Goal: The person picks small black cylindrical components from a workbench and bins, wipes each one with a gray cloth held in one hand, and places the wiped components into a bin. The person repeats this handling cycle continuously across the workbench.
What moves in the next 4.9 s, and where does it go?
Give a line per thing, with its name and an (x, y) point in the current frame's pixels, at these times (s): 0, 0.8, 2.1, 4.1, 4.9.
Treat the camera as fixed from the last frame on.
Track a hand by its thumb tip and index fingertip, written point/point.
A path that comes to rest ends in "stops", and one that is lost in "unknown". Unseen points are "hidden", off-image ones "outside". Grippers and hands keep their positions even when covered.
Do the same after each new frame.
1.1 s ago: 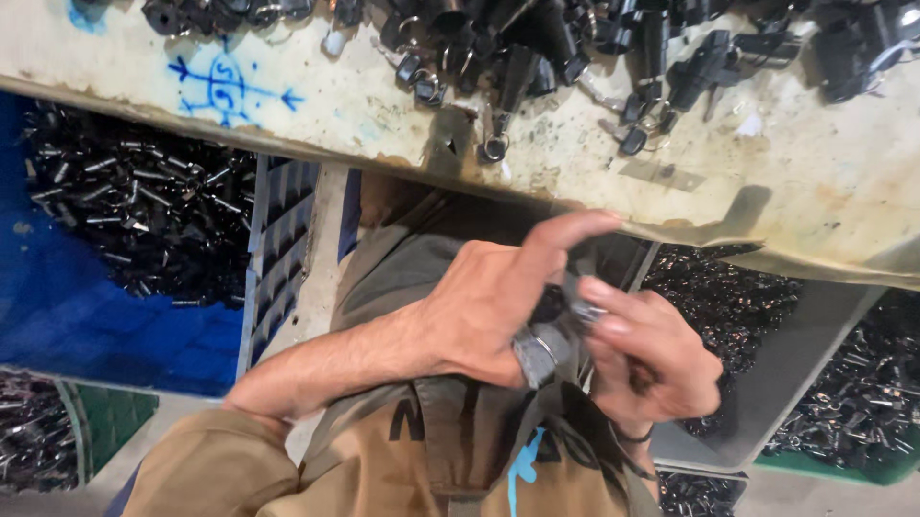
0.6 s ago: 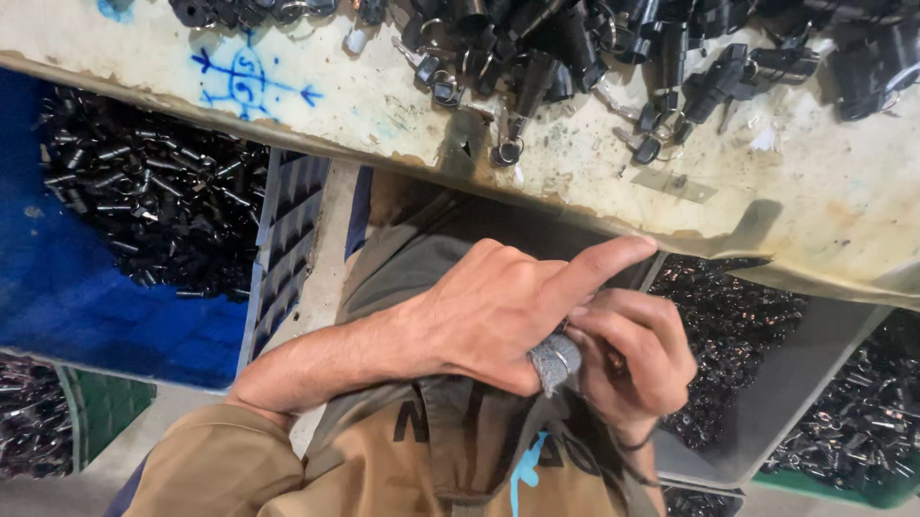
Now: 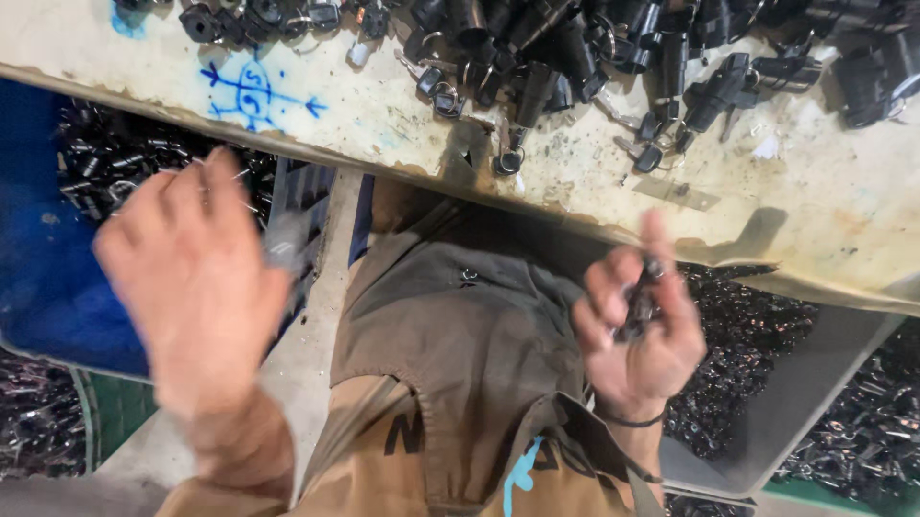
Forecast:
black cylindrical lock housing: (535, 93) (573, 323) hidden hidden hidden
lock core with keys: (510, 157) (599, 326) (632, 328) hidden hidden
left hand: (296, 255)/(260, 152) (583, 358)/(626, 250) (444, 34)/(441, 18) unknown
right hand: (692, 280)/(653, 234) (607, 337)/(627, 328) (670, 311)/(638, 306) (645, 329)/(653, 304) (498, 93)/(527, 9)

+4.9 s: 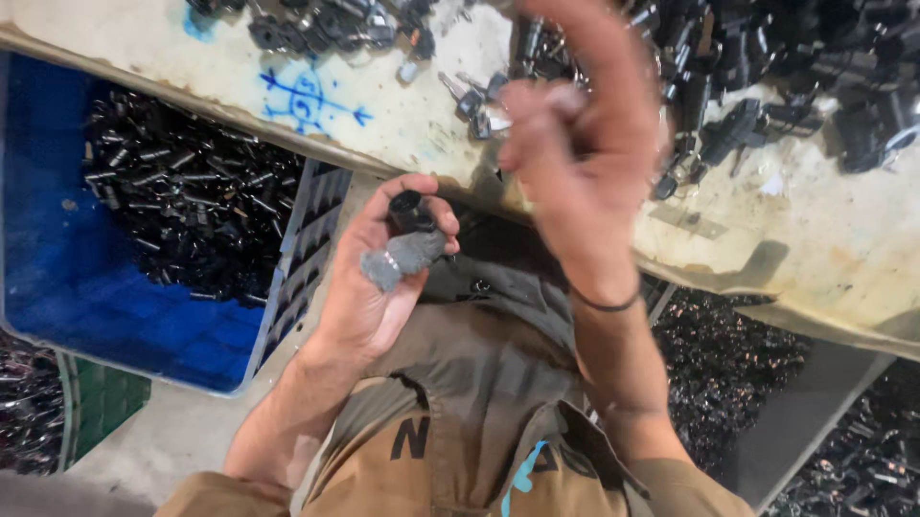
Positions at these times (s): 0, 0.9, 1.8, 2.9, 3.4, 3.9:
black cylindrical lock housing: (411, 213) (535, 296) hidden hidden hidden hidden
lock core with keys: hidden hidden hidden (608, 328) (741, 318) (692, 328)
left hand: (400, 217)/(427, 186) (562, 328)/(576, 257) (332, 222)/(323, 122) (585, 368)/(639, 274) (399, 206)/(390, 187) (490, 20)/outside
right hand: (542, 119)/(579, 50) (652, 324)/(647, 292) (659, 289)/(633, 264) (600, 345)/(623, 331) (741, 315)/(733, 323) (706, 339)/(710, 319)

